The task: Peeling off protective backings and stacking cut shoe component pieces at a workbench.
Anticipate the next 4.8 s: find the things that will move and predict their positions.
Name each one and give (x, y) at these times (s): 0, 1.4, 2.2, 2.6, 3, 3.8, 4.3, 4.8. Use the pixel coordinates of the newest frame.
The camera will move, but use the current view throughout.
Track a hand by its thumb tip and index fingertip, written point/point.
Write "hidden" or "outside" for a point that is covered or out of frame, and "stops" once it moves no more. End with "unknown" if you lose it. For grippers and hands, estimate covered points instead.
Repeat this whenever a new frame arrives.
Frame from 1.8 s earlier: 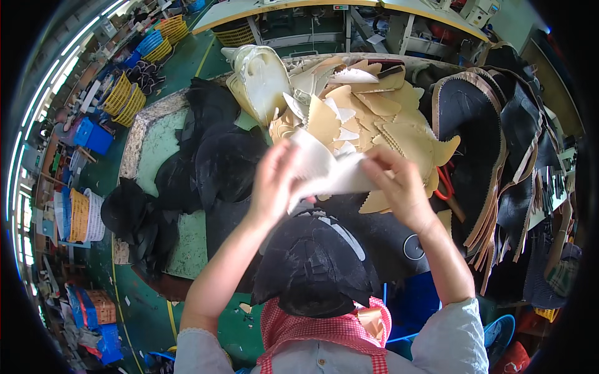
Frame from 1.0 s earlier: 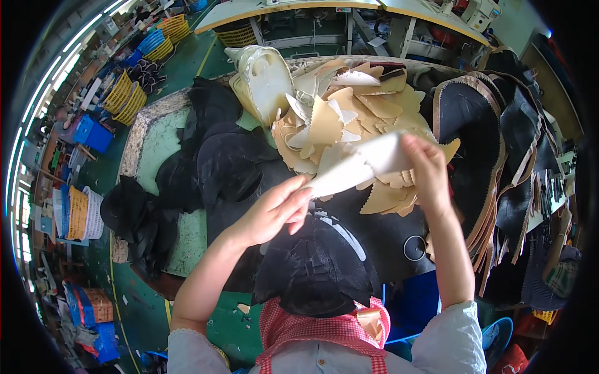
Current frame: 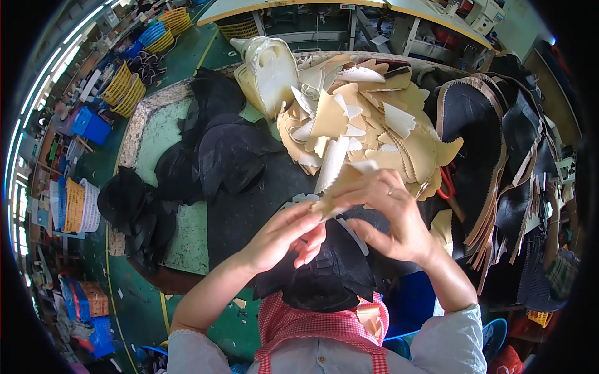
white serrated toe reinforcement piece: (343, 190) (323, 241) (316, 275) (314, 240) (306, 249) (311, 239) (314, 236) (315, 235)
tan backing paper: (344, 183) (362, 219) (392, 290) hidden hidden hidden hidden hidden
left hand: (315, 209)/(320, 229) (302, 244)/(337, 220) (278, 277)/(338, 264) (238, 233)/(303, 232) (293, 243)/(294, 246) (285, 239)/(268, 231) (271, 231)/(279, 212) (220, 167)/(219, 158)
right hand: (354, 222)/(344, 207) (384, 188)/(364, 190) (365, 270)/(362, 261) (356, 259)/(365, 252) (332, 242)/(350, 238) (329, 230)/(351, 225) (346, 230)/(368, 219) (357, 158)/(363, 147)

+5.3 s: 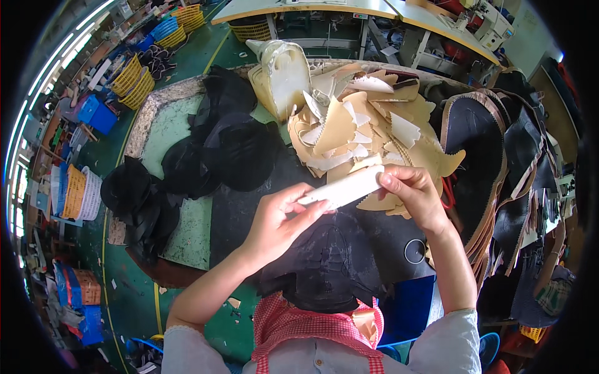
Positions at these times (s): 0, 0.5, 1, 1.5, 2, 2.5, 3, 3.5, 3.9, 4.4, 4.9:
white serrated toe reinforcement piece: (343, 188) (345, 220) (337, 216) (344, 210) (349, 220) (340, 260) (317, 267) (331, 268) (334, 256) (322, 231) (330, 229)
left hand: (324, 208)/(322, 201) (335, 227)/(335, 224) (318, 205)/(327, 240) (332, 223)/(333, 236) (356, 231)/(339, 231) (320, 255)/(359, 255) (302, 258)/(342, 242) (304, 271)/(341, 260) (299, 239)/(309, 254) (300, 233)/(284, 239) (340, 281)/(348, 234)
right hand: (382, 179)/(373, 180) (352, 226)/(353, 202) (357, 226)/(339, 206) (349, 229)/(344, 216) (356, 232)/(353, 218) (395, 199)/(378, 205) (395, 279)/(378, 261) (367, 265)/(359, 256) (359, 257)/(359, 251) (341, 229)/(347, 203) (366, 240)/(369, 225)

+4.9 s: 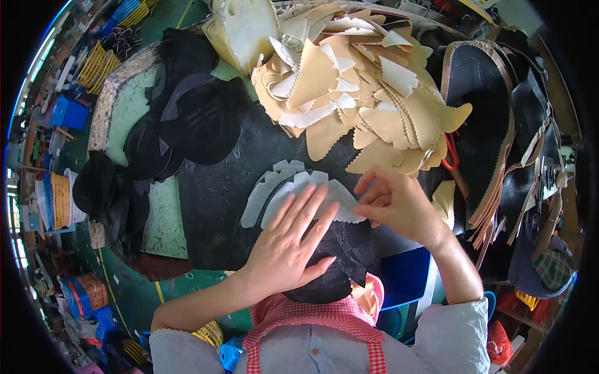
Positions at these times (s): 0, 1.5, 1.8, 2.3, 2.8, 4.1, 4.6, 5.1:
white serrated toe reinforcement piece: (314, 198) (311, 184) stops
white serrated toe reinforcement piece: hidden (328, 113) (286, 136) (225, 174) (270, 100) (339, 202) (317, 192) (290, 129)
curled white piece with tan backing: hidden hidden hidden hidden hidden hidden (293, 147) (284, 116)
black shoe upper piece: (206, 122) (206, 122) (200, 121) (199, 114) (244, 221) (311, 271) stops
left hand: (332, 259)/(335, 205) (216, 161)/(217, 134) (212, 157)/(217, 144) (179, 112)/(181, 115) (201, 160)/(205, 155) (326, 216)/(313, 214) (308, 209)/(282, 211) (264, 147)/(263, 164)
right hand: (358, 209)/(360, 191) (334, 123)/(343, 110) (290, 138)/(294, 122) (213, 166)/(220, 156) (274, 89)/(267, 86) (335, 218)/(337, 208) (350, 209)/(343, 197) (280, 129)/(308, 125)

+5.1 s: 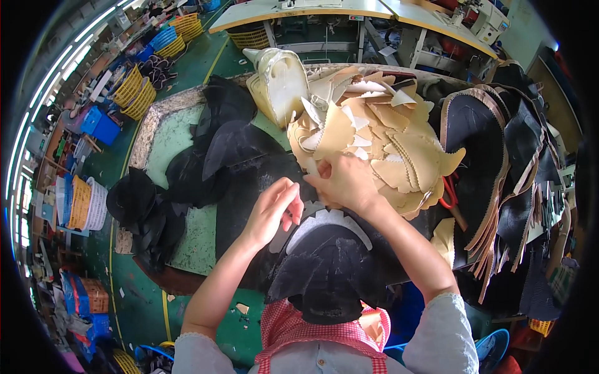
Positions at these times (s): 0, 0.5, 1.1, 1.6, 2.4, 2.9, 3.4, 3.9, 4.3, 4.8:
white serrated toe reinforcement piece: (315, 176) (322, 216) (337, 240) (323, 275) (322, 305) (330, 304) (330, 272) (327, 288) (326, 299) (321, 298)
curled white piece with tan backing: (311, 165) (330, 166) stops
tan backing paper: hidden hidden (354, 232) (419, 271) hidden hidden hidden hidden hidden hidden
left hand: (295, 188)/(293, 202) (310, 214)/(321, 231) (327, 246)/(317, 243) (290, 277)/(342, 256) (277, 303)/(345, 291) (284, 304)/(344, 296) (274, 270)/(335, 238) (282, 265)/(348, 270) (279, 275)/(343, 283) (278, 279)/(341, 285)
right hand: (308, 175)/(330, 173) (332, 224)/(324, 213) (367, 227)/(361, 220) (410, 244)/(403, 237) (368, 294)/(360, 285) (365, 291)/(341, 264) (378, 273)/(387, 263) (359, 275)/(349, 252) (363, 273)/(352, 261) (360, 282)/(350, 271)

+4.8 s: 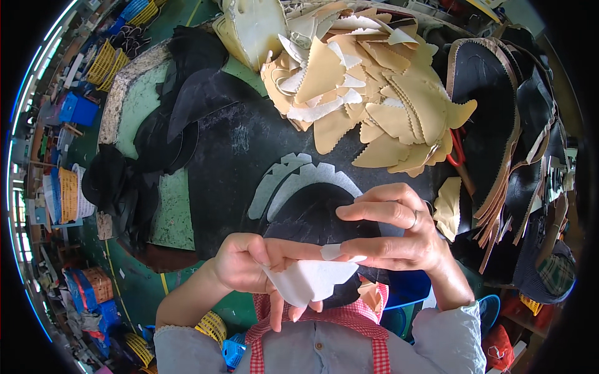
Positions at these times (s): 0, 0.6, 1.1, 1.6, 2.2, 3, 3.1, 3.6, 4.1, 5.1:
white serrated toe reinforcement piece: (312, 278) (312, 296) (326, 233) (321, 218) (331, 217) hidden hidden hidden hidden hidden
white serrated toe reinforcement piece: hidden hidden hidden hidden hidden (314, 81) (317, 101) (345, 112) (327, 157) (303, 256)
left hand: (259, 256)/(335, 258) (261, 298)/(339, 277) (225, 194)/(316, 177) (296, 217)/(279, 228) (325, 268)/(346, 236) (314, 260)/(332, 220) (306, 193)/(314, 147) (335, 126)/(325, 138) (342, 190)/(335, 196) (261, 255)/(283, 240)
right hand: (358, 256)/(346, 246) (353, 271)/(332, 255) (362, 223)/(364, 212) (353, 217)/(369, 222) (353, 195)/(370, 192) (322, 81)/(321, 71) (327, 89)/(330, 87) (426, 79)/(421, 72) (357, 193)/(356, 177) (433, 212)/(433, 186)

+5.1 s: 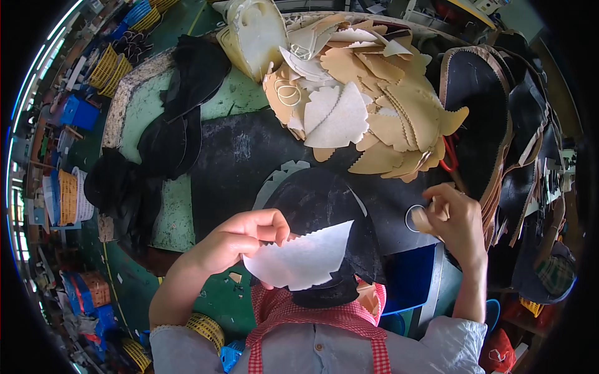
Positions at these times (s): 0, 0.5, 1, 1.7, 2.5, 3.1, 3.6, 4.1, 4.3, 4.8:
white serrated toe reinforcement piece: (301, 258) (312, 191) (312, 199) (300, 219) (183, 163) stops
black shoe upper piece: (320, 210) (320, 210) (320, 210) (300, 259) (195, 137) (196, 133) (191, 132) stops
stack of black shoe uppers: (320, 238) (320, 238) (320, 238) (310, 257) (199, 140) (202, 138) (196, 137) stops
bundle of dark leather pieces: hidden hidden hidden (450, 46) (450, 46) (467, 34) hidden (366, 58) (363, 66) (360, 142)
left hand: (262, 256)/(283, 242) (239, 171)/(302, 209) (288, 199)/(274, 209) (301, 225)/(295, 200) (175, 166)/(185, 158) (174, 164)/(183, 157) (168, 169)/(159, 143) (355, 149)/(352, 113) (351, 146)/(352, 119) (339, 171)/(315, 111)
right hand: (427, 216)/(426, 191) (349, 221)/(363, 218) (344, 205)/(359, 203) (319, 242)/(334, 195) (463, 85)/(459, 63) (465, 62)/(458, 48) (445, 58)/(456, 27) (365, 151)/(379, 87) (361, 158)/(376, 93) (382, 146)/(378, 114)

